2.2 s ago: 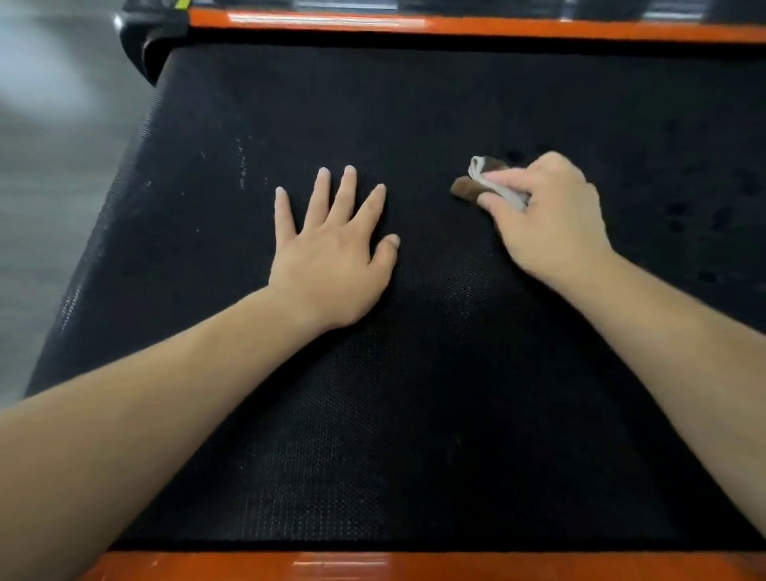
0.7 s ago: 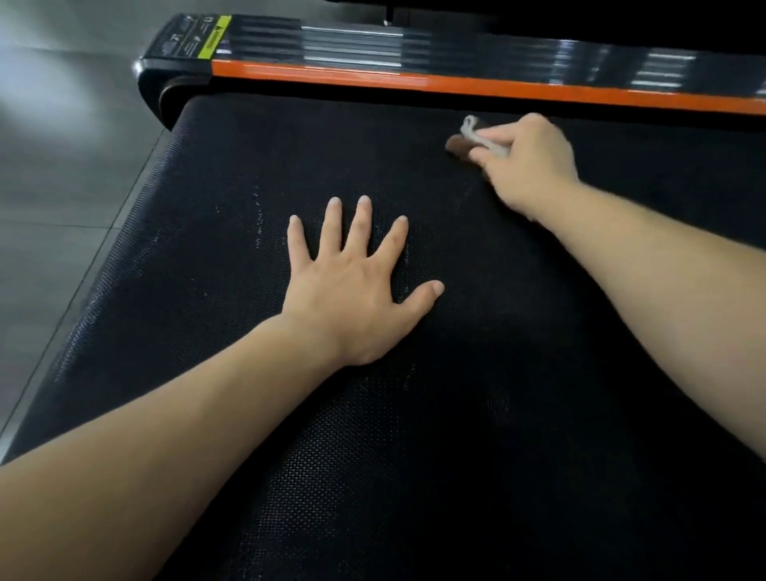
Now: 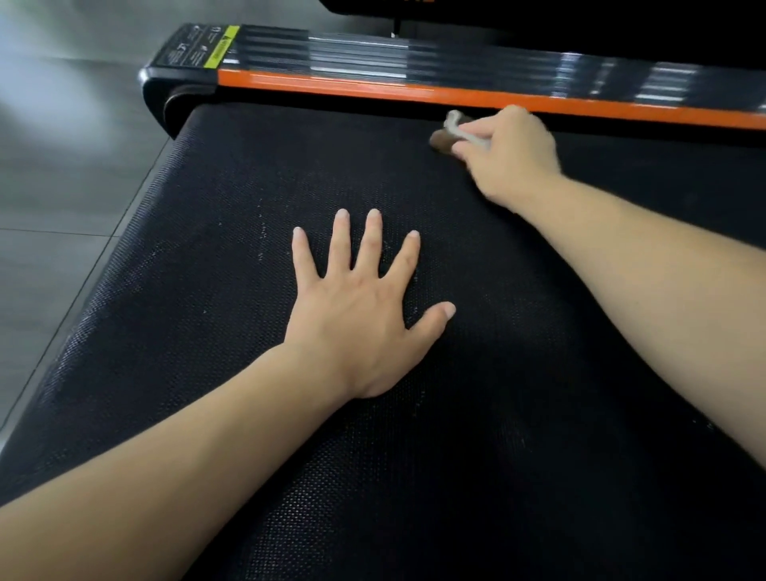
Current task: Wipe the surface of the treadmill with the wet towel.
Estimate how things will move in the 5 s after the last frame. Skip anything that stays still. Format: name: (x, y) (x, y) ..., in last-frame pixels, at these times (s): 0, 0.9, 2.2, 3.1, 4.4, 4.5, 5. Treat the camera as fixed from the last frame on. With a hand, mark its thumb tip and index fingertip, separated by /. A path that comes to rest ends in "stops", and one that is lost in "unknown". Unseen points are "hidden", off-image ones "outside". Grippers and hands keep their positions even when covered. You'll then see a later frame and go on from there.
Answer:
folded brown and gray towel: (456, 135) (562, 145) (549, 336) (622, 491) outside outside outside
left hand: (449, 301)/(414, 223) (455, 296)/(440, 236) (491, 332)/(478, 261) (514, 399)/(496, 318) (584, 472)/(554, 371) stops
right hand: (452, 141)/(450, 130) (555, 146)/(560, 138) (553, 361)/(533, 327) (639, 527)/(603, 482) outside outside outside

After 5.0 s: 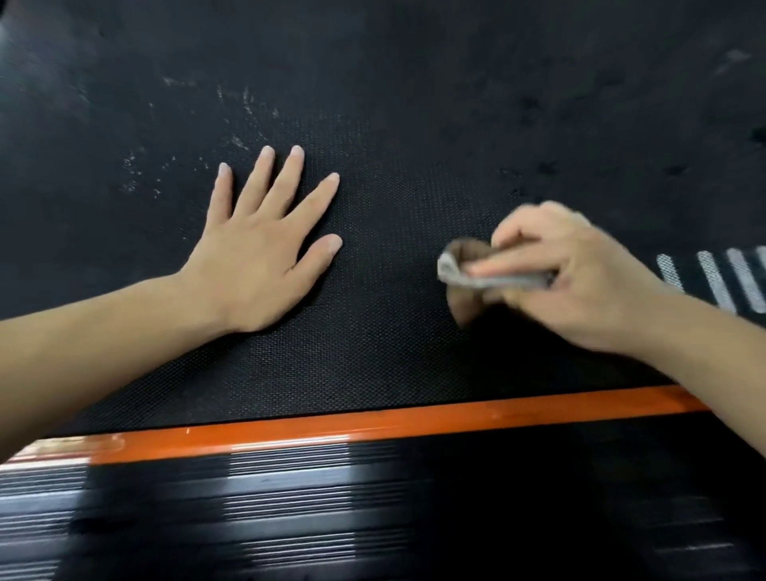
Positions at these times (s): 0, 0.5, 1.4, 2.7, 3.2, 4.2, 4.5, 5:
folded brown and gray towel: (475, 277) (498, 154) (454, 126) (446, 93) (432, 76) outside outside outside
left hand: (332, 233)/(329, 172) (383, 223)/(373, 166) (384, 226)/(373, 160) (420, 152)/(390, 90) (420, 154)/(381, 87) (429, 112)/(395, 57) stops
right hand: (480, 286)/(453, 264) (484, 170)/(472, 135) (443, 143)/(448, 119) (443, 107)/(435, 90) (434, 93)/(418, 72) outside outside outside

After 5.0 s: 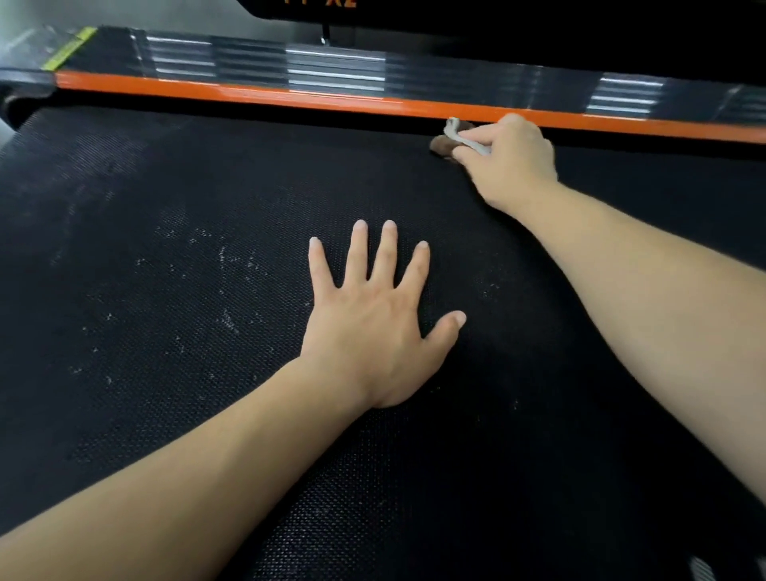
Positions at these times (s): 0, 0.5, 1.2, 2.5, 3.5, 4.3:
folded brown and gray towel: (456, 140) (544, 146) (533, 187) (615, 240) (604, 494) outside
left hand: (459, 309)/(422, 234) (461, 309)/(423, 236) (506, 332)/(465, 255) (509, 334)/(477, 261) (514, 427)/(498, 341) (509, 430)/(489, 345)
right hand: (457, 146)/(452, 138) (546, 147)/(537, 145) (531, 201)/(522, 197) (609, 243)/(589, 234) (619, 533)/(582, 476) outside

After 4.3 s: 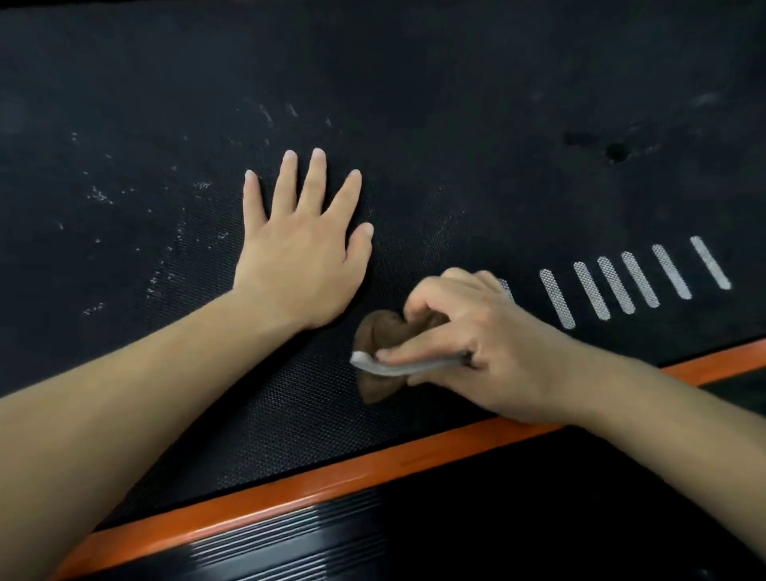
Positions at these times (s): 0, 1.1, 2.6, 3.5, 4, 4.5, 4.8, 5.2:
folded brown and gray towel: (390, 357) (521, 201) (501, 114) (481, 85) (490, 25) outside (416, 11) outside
left hand: (363, 226)/(346, 173) (408, 221)/(384, 169) (474, 170)/(443, 123) (484, 138)/(426, 94) (477, 139)/(433, 93) (483, 133)/(440, 84) (482, 126)/(441, 80) (483, 121)/(444, 74)
right hand: (398, 373)/(373, 356) (527, 217)/(504, 201) (500, 123)/(487, 106) (486, 89)/(468, 78) (492, 30)/(483, 15) (484, 3)/outside (420, 15)/(407, 6) outside

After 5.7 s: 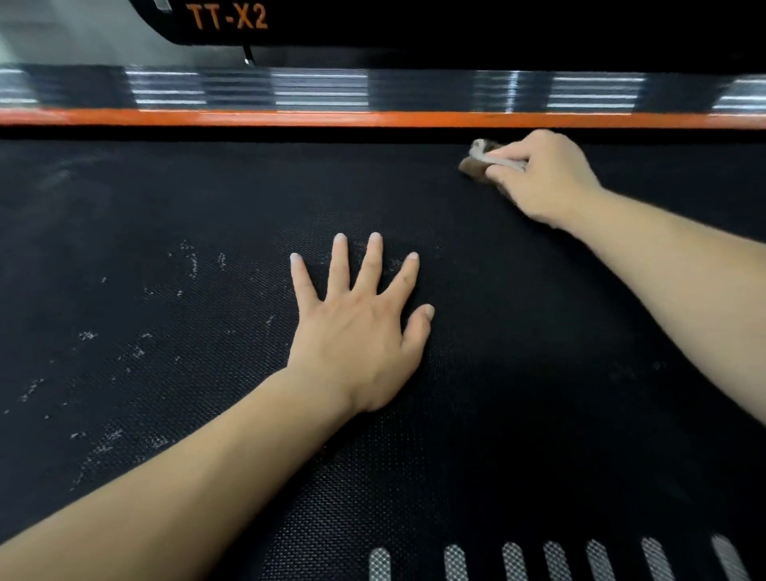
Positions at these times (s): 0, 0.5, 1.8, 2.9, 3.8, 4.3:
folded brown and gray towel: (486, 161) (540, 162) (560, 290) (651, 435) outside outside
left hand: (428, 300)/(412, 243) (455, 312)/(431, 251) (471, 323)/(452, 261) (491, 426)/(477, 342) (483, 454)/(469, 363) (477, 455)/(466, 369)
right hand: (486, 164)/(481, 152) (539, 161)/(536, 149) (561, 303)/(541, 295) (650, 450)/(627, 427) outside outside

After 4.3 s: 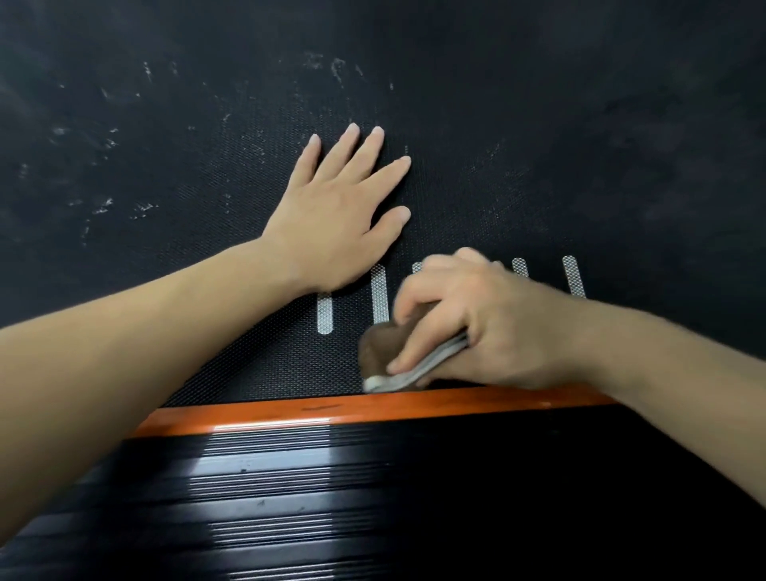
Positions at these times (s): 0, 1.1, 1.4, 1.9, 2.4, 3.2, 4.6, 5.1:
folded brown and gray towel: (393, 359) (569, 325) (569, 224) (556, 175) (561, 90) (580, 50) outside outside
left hand: (400, 208)/(399, 158) (502, 183)/(494, 136) (501, 181)/(490, 133) (503, 179)/(490, 130) (501, 183)/(485, 130) (538, 114)/(508, 71) (550, 85)/(517, 39) (549, 83)/(518, 37)
right hand: (405, 378)/(388, 371) (590, 351)/(561, 340) (579, 241)/(558, 222) (562, 200)/(537, 182) (558, 99)/(556, 78) (584, 60)/(579, 42) outside outside

